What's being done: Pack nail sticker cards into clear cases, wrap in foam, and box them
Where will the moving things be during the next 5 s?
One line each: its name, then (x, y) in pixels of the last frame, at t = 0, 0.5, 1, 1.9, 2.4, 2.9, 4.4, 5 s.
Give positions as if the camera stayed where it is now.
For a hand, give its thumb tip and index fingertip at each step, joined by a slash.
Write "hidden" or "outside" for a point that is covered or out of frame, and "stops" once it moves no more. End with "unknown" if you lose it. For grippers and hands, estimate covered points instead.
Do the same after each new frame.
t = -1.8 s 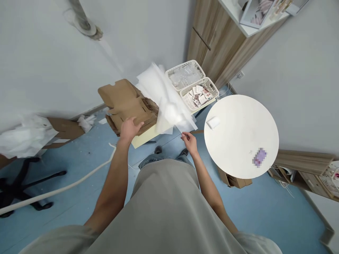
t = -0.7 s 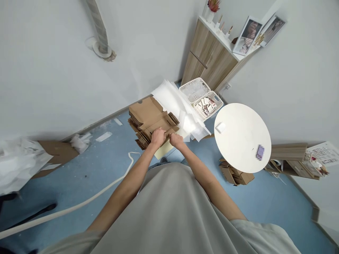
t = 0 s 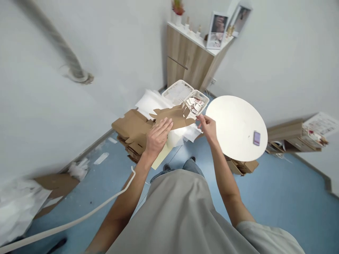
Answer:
brown cardboard mailer box: (173, 117) (230, 134) (245, 127) (231, 131) stops
left hand: (166, 131)/(174, 122) (223, 135)/(231, 135) (239, 134)/(244, 136) (216, 138)/(219, 136) (219, 137)/(219, 132) (221, 135)/(223, 132) (220, 135)/(219, 136) (219, 135)/(218, 136)
right hand: (198, 114)/(194, 120) (239, 137)/(236, 139) (253, 139)/(253, 138) (236, 133)/(242, 132) (226, 143)/(233, 132) (225, 143)/(231, 133) (226, 143)/(231, 133) (240, 142)/(238, 143)

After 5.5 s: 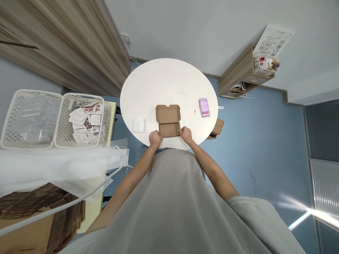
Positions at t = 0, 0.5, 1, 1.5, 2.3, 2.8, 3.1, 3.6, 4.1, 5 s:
brown cardboard mailer box: (168, 122) (167, 123) (167, 124) (167, 123) (167, 122) (167, 122) (167, 122) (167, 122) (166, 122) (167, 131)
white foam-wrapped packet: (139, 125) (139, 125) (139, 125) (140, 125) (162, 130) (168, 131) (167, 132) (167, 130) (167, 130) hidden
left hand: (160, 135)/(160, 136) (158, 134)/(158, 136) (142, 128)/(132, 127) (142, 129)/(131, 126) (158, 133)/(156, 127) (163, 131)/(161, 127) (163, 131)/(164, 128) (159, 123)/(154, 117) (159, 119)/(152, 111) (158, 139)/(158, 128)
right hand: (179, 130)/(180, 131) (178, 133)/(178, 134) (176, 132)/(179, 137) (178, 133)/(180, 137) (165, 133)/(165, 126) (170, 131)/(172, 133) (171, 131)/(172, 131) (177, 121)/(179, 120) (175, 118)/(178, 114) (178, 140)/(177, 130)

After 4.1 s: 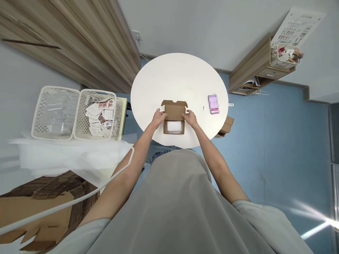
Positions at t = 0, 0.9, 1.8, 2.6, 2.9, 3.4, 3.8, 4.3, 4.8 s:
brown cardboard mailer box: (174, 118) (175, 127) (175, 127) (176, 129) (176, 128) (176, 128) (176, 129) (177, 126) (178, 131)
left hand: (167, 115)/(160, 107) (166, 134)/(166, 124) (165, 134)/(165, 130) (165, 130)/(165, 128) (166, 128)/(165, 123) (166, 129)/(165, 125) (166, 130)/(166, 126) (168, 131)/(166, 127) (170, 136)/(168, 132)
right hand: (183, 114)/(186, 110) (185, 136)/(184, 127) (186, 135)/(184, 133) (186, 129)/(184, 129) (186, 128)/(186, 123) (186, 129)/(186, 125) (185, 131)/(185, 127) (185, 132)/(186, 128) (185, 135)/(187, 136)

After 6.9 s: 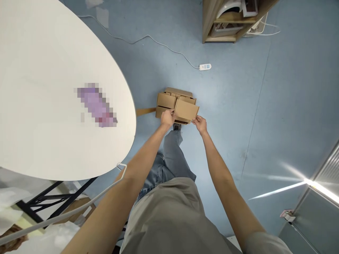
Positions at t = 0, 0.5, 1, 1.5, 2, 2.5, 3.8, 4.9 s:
left hand: (175, 115)/(177, 114) (181, 112)/(180, 108) (177, 127)/(177, 124) (104, 191)/(113, 180) outside outside outside unknown
right hand: (191, 116)/(193, 117) (189, 112)/(191, 109) (188, 124)/(191, 123) (126, 173)/(139, 158) outside/(11, 238) outside outside unknown

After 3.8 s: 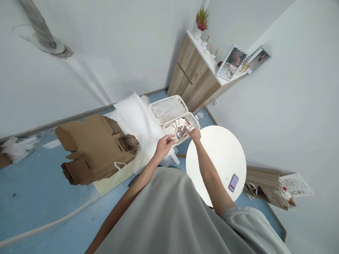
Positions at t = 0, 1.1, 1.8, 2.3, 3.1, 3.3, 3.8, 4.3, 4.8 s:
nail sticker card: (189, 128) (217, 153) (205, 144) (208, 147) (208, 145) (203, 145) (206, 147) (208, 150) (211, 153)
left hand: (176, 139)/(175, 137) (218, 156)/(216, 155) (211, 153)/(204, 142) (206, 149)/(201, 145) (204, 151)/(203, 145) (206, 153)/(201, 141) (204, 147)/(200, 144) (207, 148)/(206, 145) (211, 154)/(209, 148)
right hand: (187, 132)/(190, 133) (225, 149)/(224, 152) (213, 145)/(214, 149) (220, 148)/(218, 151) (216, 145)/(214, 147) (210, 147)/(209, 150) (215, 147)/(213, 149) (217, 160)/(211, 157) (220, 159)/(216, 158)

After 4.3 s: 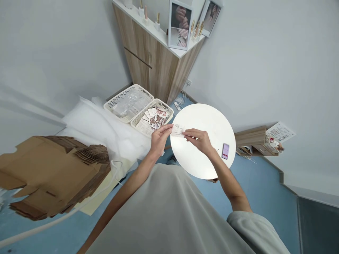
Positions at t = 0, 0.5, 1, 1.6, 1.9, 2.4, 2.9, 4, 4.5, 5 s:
nail sticker card: (178, 131) (184, 132) (185, 139) (180, 141) stops
clear plastic case: hidden hidden hidden hidden hidden hidden (129, 108) (141, 117) (181, 132) (211, 146)
left hand: (172, 128)/(173, 126) (181, 133)/(180, 128) (184, 134)/(182, 135) (181, 136)/(178, 135) (175, 136)/(173, 135) (149, 122)/(147, 121) (126, 120)/(125, 118) (140, 118)/(138, 117) (184, 134)/(179, 124) (212, 154)/(213, 141)
right hand: (184, 136)/(181, 135) (190, 135)/(188, 135) (190, 133)/(189, 137) (187, 138)/(187, 139) (188, 135)/(188, 135) (164, 115)/(167, 113) (123, 107)/(129, 103) (145, 119)/(148, 119) (181, 138)/(183, 136) (212, 153)/(209, 138)

